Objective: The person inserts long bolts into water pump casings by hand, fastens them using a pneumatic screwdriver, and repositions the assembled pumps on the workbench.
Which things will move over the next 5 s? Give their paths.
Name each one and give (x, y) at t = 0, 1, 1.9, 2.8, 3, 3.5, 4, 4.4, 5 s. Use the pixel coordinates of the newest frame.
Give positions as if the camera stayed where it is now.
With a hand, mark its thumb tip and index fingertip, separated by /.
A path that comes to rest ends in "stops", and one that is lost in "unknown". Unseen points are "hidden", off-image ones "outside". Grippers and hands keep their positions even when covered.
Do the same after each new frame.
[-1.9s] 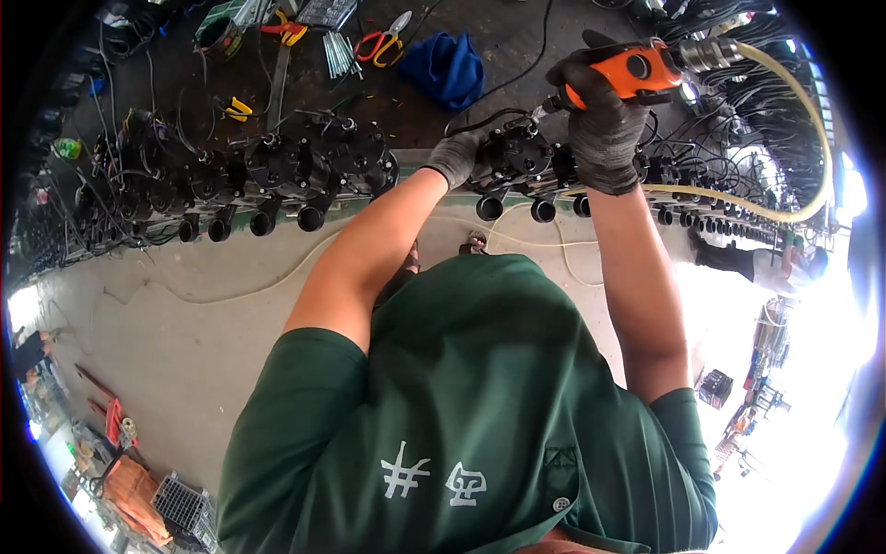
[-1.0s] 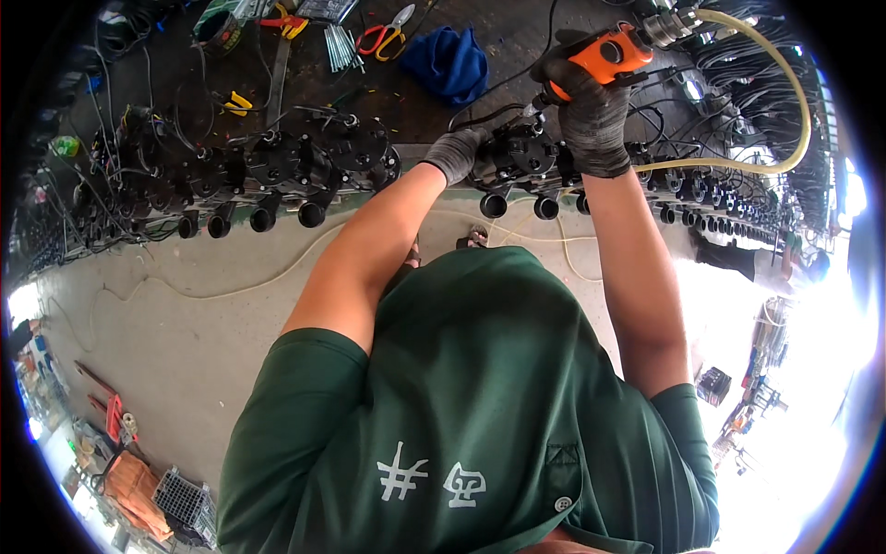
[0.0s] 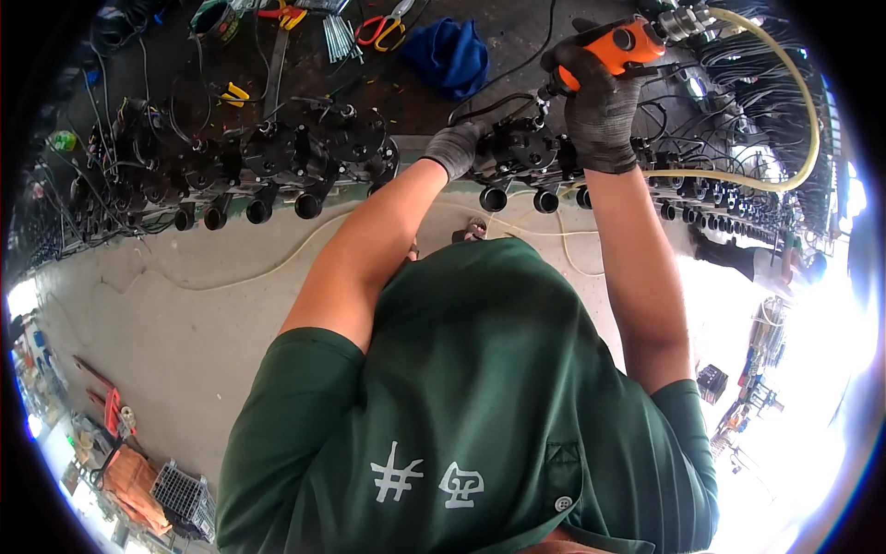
orange pneumatic screwdriver: (613, 50) (607, 49) (677, 172) (661, 150) (652, 151) (636, 155) (638, 126) (636, 131) (649, 134)
blue cloth: (447, 57) (447, 57) (447, 57) (447, 57) (447, 57) (453, 44) (467, 146) (455, 144) (454, 153)
left hand: (482, 147)/(480, 136) (484, 170)/(483, 128) (486, 166)/(487, 130) (454, 161)/(448, 137) (429, 108)/(424, 100) (442, 67)/(438, 66) (477, 175)/(471, 167) (491, 157)/(480, 141) (483, 150)/(478, 141)
right hand: (561, 57)/(572, 32) (562, 55)/(568, 31) (647, 163)/(654, 126) (614, 138)/(622, 109) (603, 144)/(614, 110) (584, 158)/(596, 136) (596, 143)/(596, 123) (597, 157)/(592, 137) (605, 160)/(595, 107)

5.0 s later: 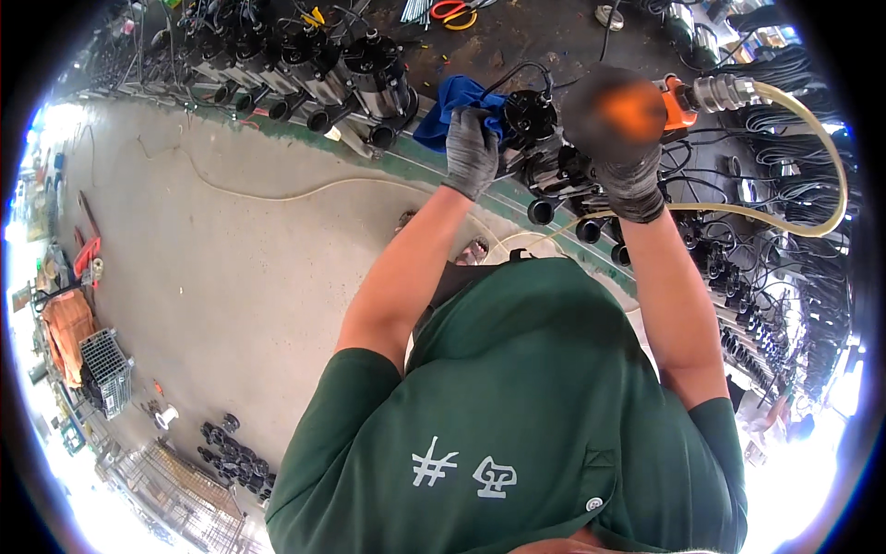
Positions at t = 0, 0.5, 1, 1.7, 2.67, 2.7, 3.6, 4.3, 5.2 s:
orange pneumatic screwdriver: (642, 108) (650, 109) (641, 107) (657, 110) (654, 114) (653, 112) (697, 77) (631, 23) (630, 23)
blue cloth: (457, 111) (461, 110) (463, 106) (472, 21) (510, 33) stops
black and steel water pump: (525, 122) (524, 120) (524, 119) (506, 104) (520, 116) (521, 115) (516, 110) (517, 109) (524, 109)
left hand: (490, 126)/(488, 115) (458, 120)/(459, 116) (489, 122)/(487, 111) outside (551, 120)/(549, 106) (551, 119)/(549, 105) (544, 123)/(543, 108) (543, 129)/(541, 111) (540, 129)/(537, 116)
right hand: (581, 115)/(588, 73) (584, 116)/(590, 85) (575, 113)/(585, 82) (609, 99)/(621, 73) (590, 112)/(607, 82) (595, 107)/(614, 80) (633, 68)/(644, 40) (582, 22)/(591, 15) (588, 30)/(588, 15)

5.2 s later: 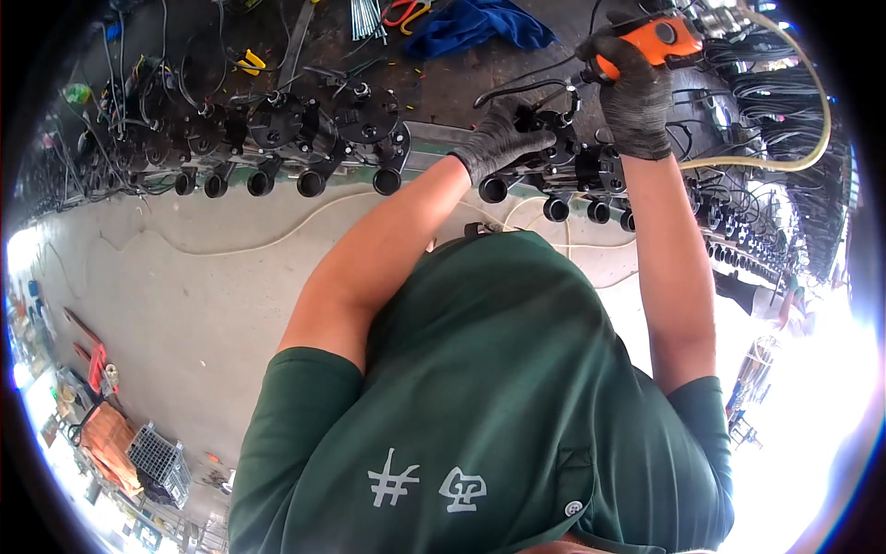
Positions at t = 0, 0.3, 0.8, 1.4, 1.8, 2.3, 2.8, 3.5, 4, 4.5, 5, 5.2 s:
orange pneumatic screwdriver: (649, 43) (642, 41) (636, 39) (689, 82) (645, 112) (634, 108) (630, 93) (702, 99) (716, 160) (684, 157) (672, 149) (670, 151)
black and steel water pump: (541, 137) (542, 137) (531, 142) (533, 145) (520, 146) (529, 148) (529, 144) (515, 140) (501, 136) (511, 138) stops
left hand: (550, 142)/(538, 123) (549, 143)/(538, 121) (477, 158)/(477, 147) (484, 159)/(478, 150) (485, 159)/(477, 150) (490, 160)/(484, 154) (489, 159)/(483, 153) (470, 187)/(473, 177) (507, 190)/(511, 184) (584, 181)/(594, 165) (581, 160)/(592, 159) (584, 168)/(597, 162)
right hand: (603, 49)/(603, 33) (606, 42)/(612, 14) (593, 45)/(602, 22) (626, 76)/(633, 43) (602, 113)/(607, 72) (593, 109)/(598, 77) (586, 102)/(589, 65) (640, 94)/(654, 66) (675, 148)/(683, 113) (638, 145)/(650, 110) (619, 139)/(628, 101) (623, 143)/(632, 106)

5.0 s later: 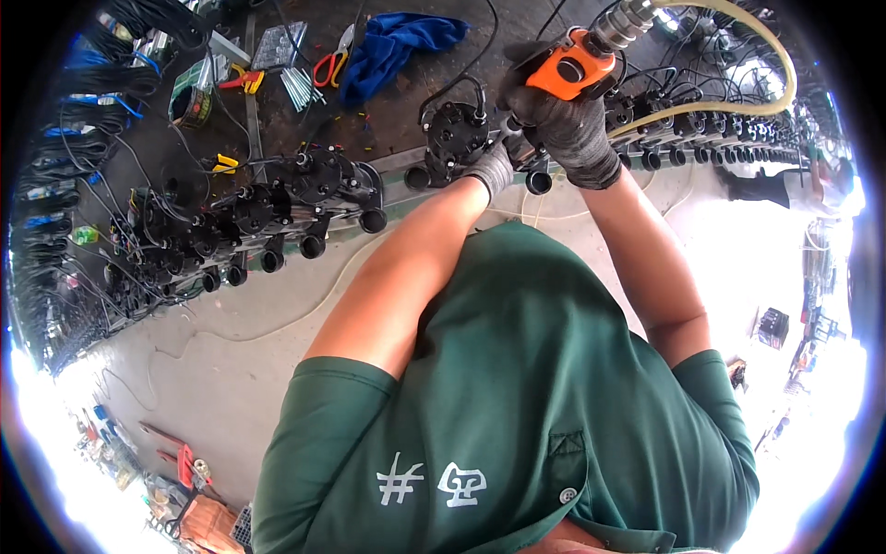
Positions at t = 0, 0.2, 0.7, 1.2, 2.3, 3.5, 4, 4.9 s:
orange pneumatic screwdriver: (569, 69) (569, 73) (566, 63) (551, 43) (449, 80) (524, 55) (577, 67) (634, 68)
left hand: (532, 124)/(548, 118) (536, 131)/(552, 119) (516, 121)/(533, 116) (501, 129)/(522, 115) (447, 166)/(433, 134) (449, 161)/(441, 136) (449, 165)/(434, 134) (455, 158)/(450, 123)
right hand: (506, 93)/(504, 52) (514, 95)/(512, 54) (495, 93)/(497, 49) (501, 74)/(512, 34) (413, 126)/(410, 83) (491, 88)/(498, 58) (516, 85)/(528, 52) (582, 81)/(599, 51)

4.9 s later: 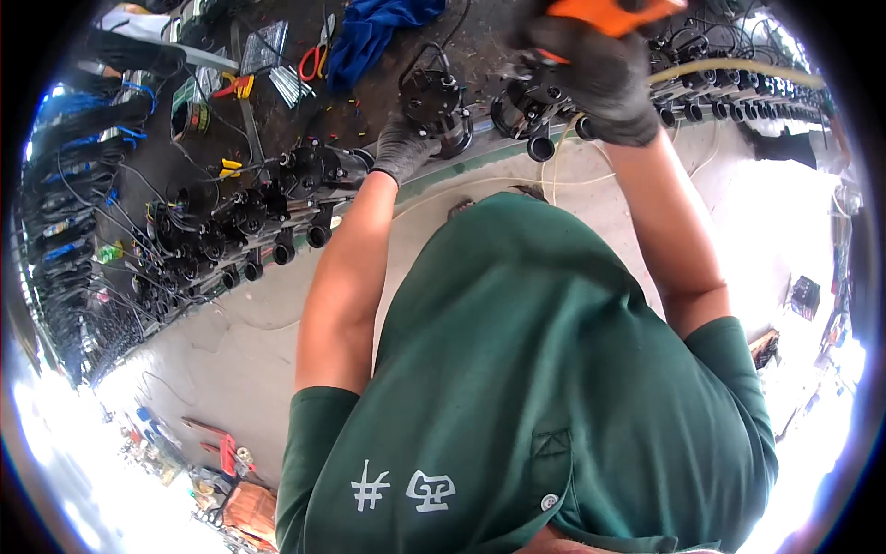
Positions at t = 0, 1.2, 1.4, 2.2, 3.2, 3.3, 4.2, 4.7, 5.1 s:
orange pneumatic screwdriver: (606, 12) (714, 177) (718, 169) (737, 186) (746, 131) (751, 111) (649, 44) (663, 32) (646, 58)
black and steel water pump: (433, 105) (421, 142) (415, 127) (435, 65) (392, 147) stops
black and steel water pump: (527, 107) (527, 107) (527, 107) (527, 107) (527, 107) (527, 107) (509, 103) (514, 102) (516, 102)
left hand: (450, 132)/(441, 98) (439, 152)/(427, 129) (424, 132)/(419, 112) (439, 74)/(405, 61) (474, 186)/(470, 181) (545, 180)/(543, 172) (555, 115)/(566, 103) (561, 116)/(568, 106) (563, 116)/(567, 106)
right hand: (547, 34)/outside (700, 167)/(702, 147) (701, 158)/(701, 137) (724, 168)/(726, 154) (730, 127)/(725, 98) (729, 111)/(719, 76) (610, 66)/(603, 27) (614, 46)/(610, 11) (596, 70)/(589, 39)

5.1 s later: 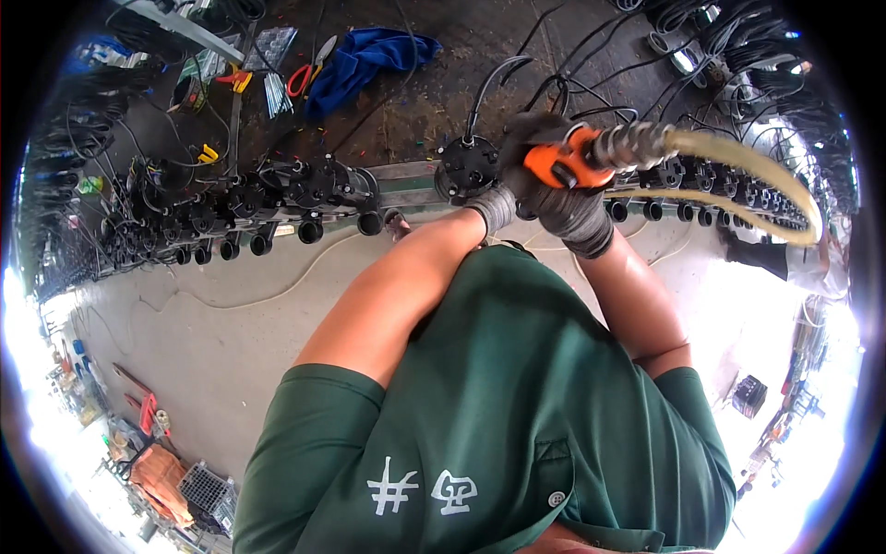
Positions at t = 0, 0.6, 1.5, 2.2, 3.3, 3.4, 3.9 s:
orange pneumatic screwdriver: (568, 161) (566, 142) (569, 66) (480, 62) (544, 36) (612, 80) (579, 121)
left hand: (515, 186)/(523, 178) (513, 184)/(515, 176) (453, 171)/(454, 158) (451, 171)/(453, 161) (453, 197)/(445, 181) (453, 200)/(443, 184) (453, 196)/(441, 189)
right hand: (505, 167)/(510, 133) (503, 163)/(512, 122) (519, 87)/(508, 24) (427, 97)/(430, 59) (480, 72)/(463, 31) (551, 107)/(527, 43) (524, 154)/(515, 105)

